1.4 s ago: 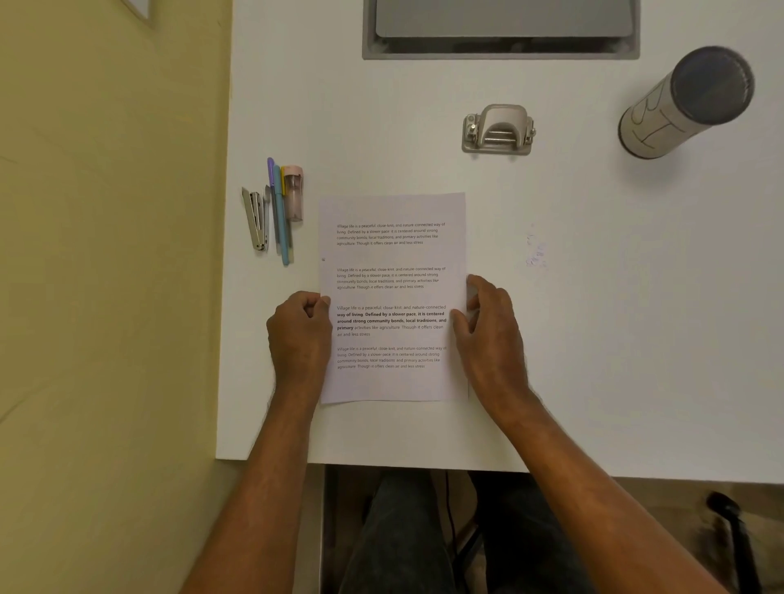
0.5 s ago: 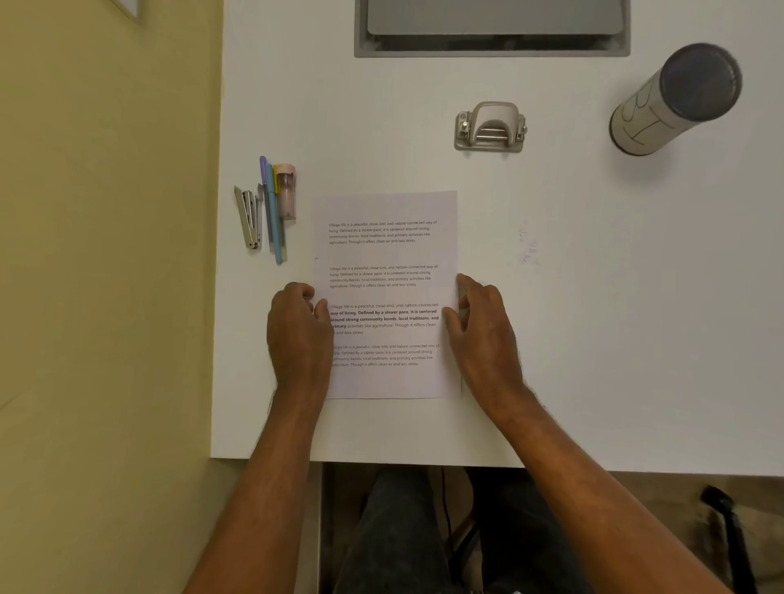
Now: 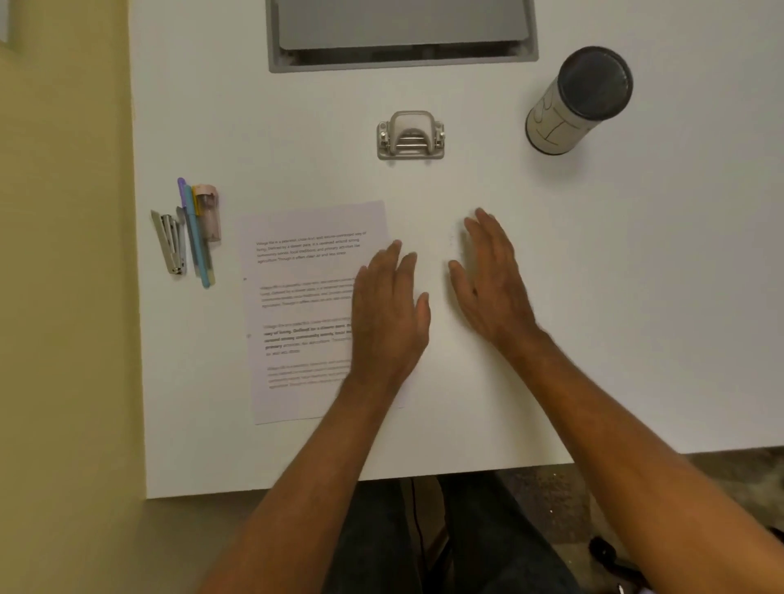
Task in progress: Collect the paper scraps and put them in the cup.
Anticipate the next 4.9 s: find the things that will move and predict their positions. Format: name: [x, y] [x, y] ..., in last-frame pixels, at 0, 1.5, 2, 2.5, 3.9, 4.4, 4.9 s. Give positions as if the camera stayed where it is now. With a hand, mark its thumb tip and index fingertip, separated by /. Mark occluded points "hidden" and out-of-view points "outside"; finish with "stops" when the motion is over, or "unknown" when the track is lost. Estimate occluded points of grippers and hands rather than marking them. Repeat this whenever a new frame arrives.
small white paper scraps: hidden hidden hidden [405, 284] [396, 287] [393, 297] [378, 282]
left hand: [419, 296]/[406, 259] [424, 252]/[428, 231] [427, 233]/[460, 232] [393, 238]/[420, 232] [385, 243]/[415, 231] [385, 244]/[412, 232] [365, 235]/[391, 221]
right hand: [458, 263]/[474, 225] [477, 256]/[468, 248] unknown

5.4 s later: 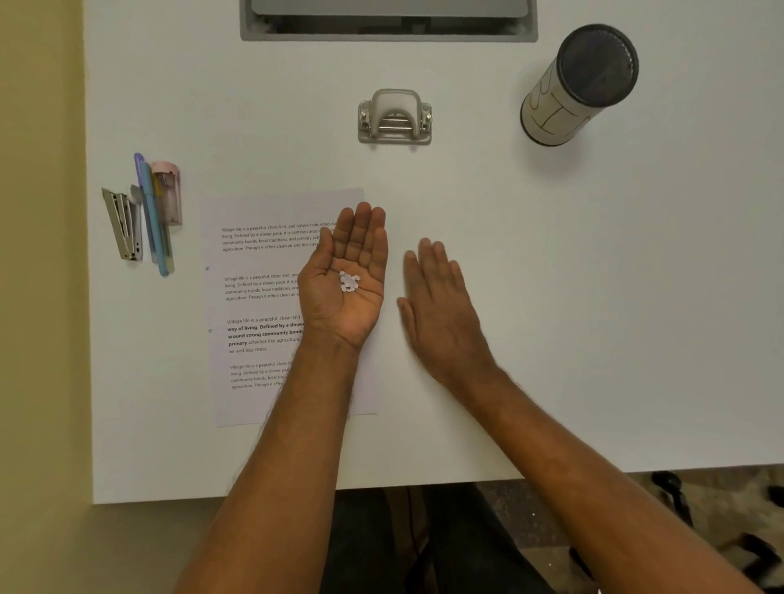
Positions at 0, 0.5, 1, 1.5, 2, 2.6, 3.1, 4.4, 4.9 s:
small white paper scraps: [349, 282] [345, 285] [368, 289] [373, 288] [357, 283] [360, 282] [377, 282] [360, 272] [371, 274]
left hand: [337, 230]/[364, 216] [334, 234]/[361, 220] [359, 238]/[389, 224] [367, 231]/[397, 217] [346, 233]/[375, 218] [350, 231]/[381, 218] [371, 230]/[403, 217] [348, 223]/[379, 205] [363, 223]/[394, 209]
right hand: [411, 300]/[420, 256] [463, 284]/[440, 280] [426, 274]/[424, 264] [382, 293]/[370, 277] [431, 311]/[478, 268] [450, 274]/[451, 279] [445, 267]/[438, 264] [460, 319]/[438, 290] [464, 259]/[459, 245]

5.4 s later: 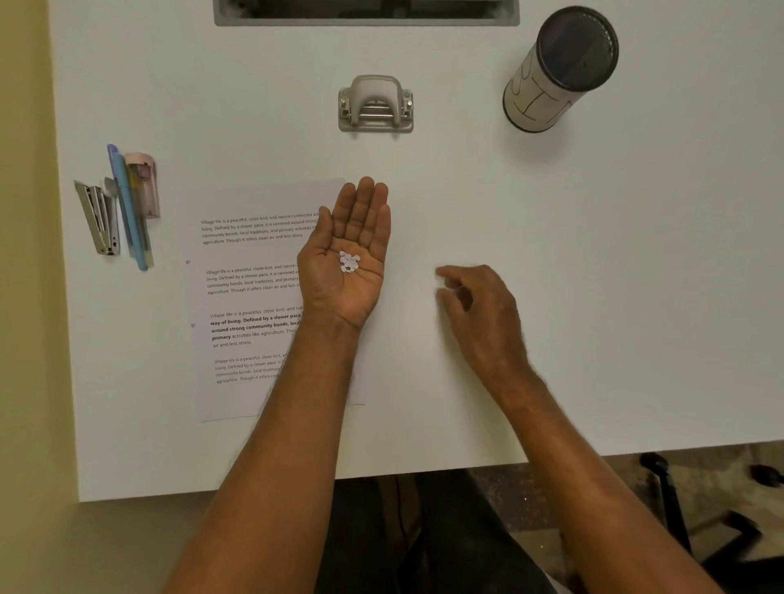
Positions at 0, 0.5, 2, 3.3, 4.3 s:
small white paper scraps: [349, 261] [348, 271] [367, 251] [425, 200] [564, 78]
left hand: [337, 211]/[368, 192] [335, 221]/[365, 204] [360, 198]/[395, 180] [429, 128]/[472, 104] outside
right hand: [447, 292]/[444, 274] [427, 287]/[427, 287] [407, 266]/[431, 218] [522, 152]/[524, 153] [533, 81]/[603, 45]

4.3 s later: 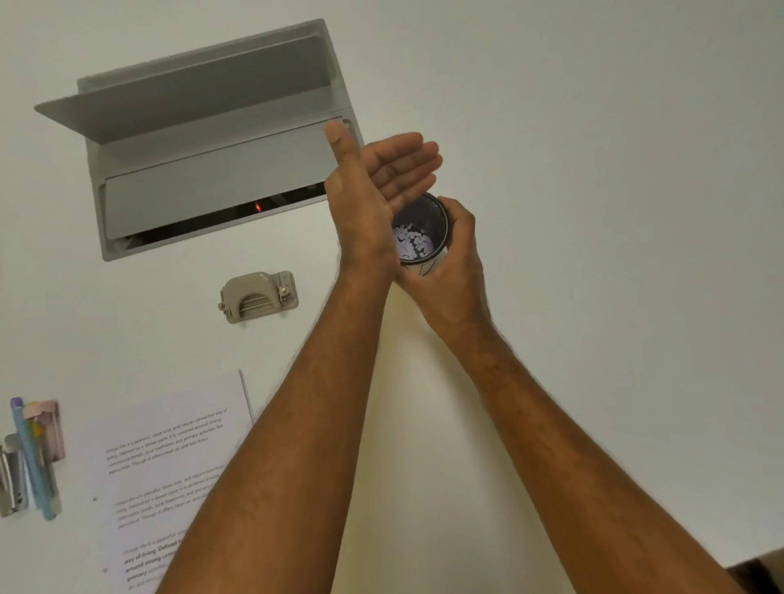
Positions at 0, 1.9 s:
left hand: [340, 140]/[422, 154] [422, 185]/[414, 157]
right hand: [382, 253]/[439, 203] [374, 269]/[447, 203]

